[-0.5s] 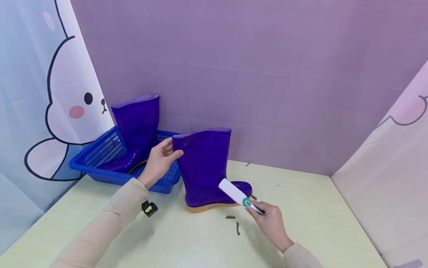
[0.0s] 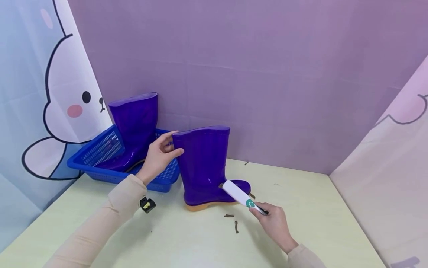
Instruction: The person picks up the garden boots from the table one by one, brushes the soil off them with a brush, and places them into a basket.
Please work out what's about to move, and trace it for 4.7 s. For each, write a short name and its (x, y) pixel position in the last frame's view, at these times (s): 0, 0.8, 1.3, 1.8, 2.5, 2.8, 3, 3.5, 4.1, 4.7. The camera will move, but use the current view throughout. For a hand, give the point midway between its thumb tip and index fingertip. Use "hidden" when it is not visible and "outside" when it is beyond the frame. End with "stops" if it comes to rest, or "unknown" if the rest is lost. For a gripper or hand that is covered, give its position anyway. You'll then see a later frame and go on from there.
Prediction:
white brush with green handle: (241, 197) (244, 200) (240, 191) (238, 197) (245, 198) (239, 195) (239, 199) (244, 203) (255, 202) (259, 196)
left hand: (180, 140) (179, 139) (179, 138) (178, 138) (177, 137) (177, 138) (175, 138) (174, 138) (174, 138) (194, 131)
right hand: (250, 208) (253, 211) (248, 202) (247, 209) (254, 210) (249, 207) (248, 210) (254, 214) (264, 212) (268, 207)

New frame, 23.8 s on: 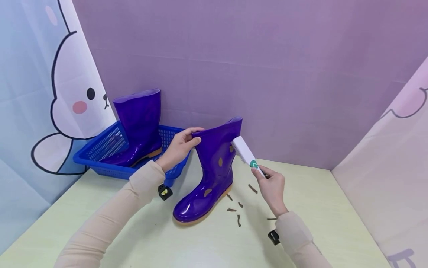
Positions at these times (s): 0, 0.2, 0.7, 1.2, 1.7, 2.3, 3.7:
white brush with green handle: (248, 156) (247, 160) (245, 163) (247, 163) (243, 164) (246, 168) (248, 166)
right hand: (254, 168) (252, 171) (251, 174) (252, 175) (249, 176) (252, 180) (253, 177)

